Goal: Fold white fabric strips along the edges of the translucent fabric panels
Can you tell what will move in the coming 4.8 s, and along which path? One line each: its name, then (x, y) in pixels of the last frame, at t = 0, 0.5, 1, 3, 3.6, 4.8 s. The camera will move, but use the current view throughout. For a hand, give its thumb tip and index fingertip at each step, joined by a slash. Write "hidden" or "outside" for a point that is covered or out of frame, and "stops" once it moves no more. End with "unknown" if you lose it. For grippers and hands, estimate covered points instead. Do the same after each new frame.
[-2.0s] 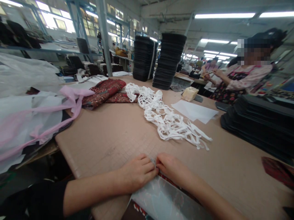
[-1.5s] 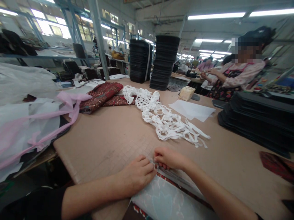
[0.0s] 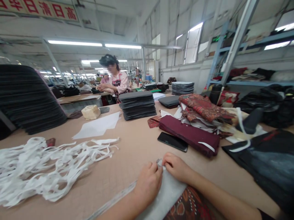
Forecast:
white fabric strip: hidden hidden hidden (126, 102) (125, 131) (105, 161)
left hand: (161, 174)/(163, 172) (160, 174)/(163, 171) (157, 178)/(159, 175) (75, 165)/(78, 159) (109, 141)/(111, 149) (70, 160)/(78, 164)
right hand: (168, 163)/(164, 167) (164, 162)/(163, 163) (162, 161)/(162, 161) (131, 105)/(132, 106) (137, 125)/(140, 127) (123, 160)/(128, 163)

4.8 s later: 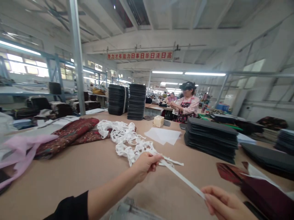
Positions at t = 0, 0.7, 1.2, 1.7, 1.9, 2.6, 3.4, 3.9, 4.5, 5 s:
white fabric strip: (181, 177) outside outside outside outside outside outside outside outside outside
red patterned panel with translucent backing: (131, 215) (131, 215) (131, 215) outside outside outside outside outside outside outside
left hand: (164, 156)/(162, 161) (131, 206)/(126, 207) (120, 217)/(123, 216) outside outside outside outside unknown

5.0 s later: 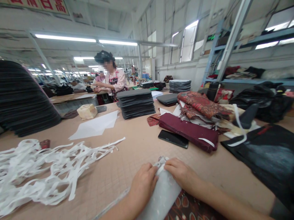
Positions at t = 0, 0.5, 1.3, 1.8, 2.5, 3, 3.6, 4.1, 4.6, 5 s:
red patterned panel with translucent backing: (160, 199) (158, 201) outside outside outside outside outside outside outside outside
left hand: (156, 176)/(158, 174) (148, 188)/(152, 184) outside outside outside outside outside outside outside outside
right hand: (169, 170)/(164, 171) (168, 171)/(162, 170) (114, 216)/outside (127, 215)/outside outside outside outside outside outside (131, 215)/(121, 216)

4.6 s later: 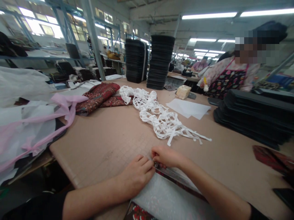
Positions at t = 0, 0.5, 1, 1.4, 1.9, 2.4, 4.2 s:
red patterned panel with translucent backing: (168, 199) (188, 211) outside outside outside outside hidden
right hand: (157, 159)/(154, 160) (215, 216)/(202, 202) outside outside outside outside (234, 218)/(221, 209)

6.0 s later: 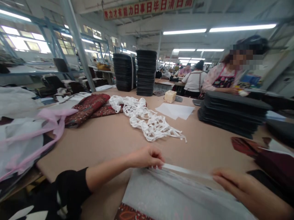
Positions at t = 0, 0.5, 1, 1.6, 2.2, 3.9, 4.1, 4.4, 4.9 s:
white fabric strip: (187, 172) (176, 186) (174, 185) (180, 186) (195, 192) (185, 189) (197, 192) (233, 203) hidden
red patterned panel with translucent backing: (177, 199) (177, 199) (169, 200) (186, 211) outside (188, 214) (209, 216) outside outside
left hand: (165, 164)/(164, 166) (142, 175)/(142, 175) (139, 173)/(142, 172) (150, 182)/(158, 182) (179, 196)/(190, 194) unknown

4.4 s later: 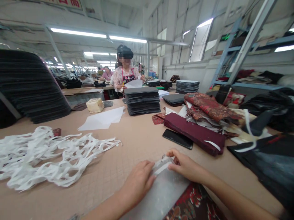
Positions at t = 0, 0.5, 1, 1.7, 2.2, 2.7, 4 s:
red patterned panel with translucent backing: (158, 199) (164, 197) (166, 196) outside outside outside outside
left hand: (153, 177)/(156, 168) (160, 175)/(162, 171) (159, 178)/(163, 172) outside outside outside outside
right hand: (173, 166)/(169, 160) (171, 165)/(167, 167) (171, 166)/(165, 166) (169, 169)/(164, 172) (118, 219)/outside outside outside

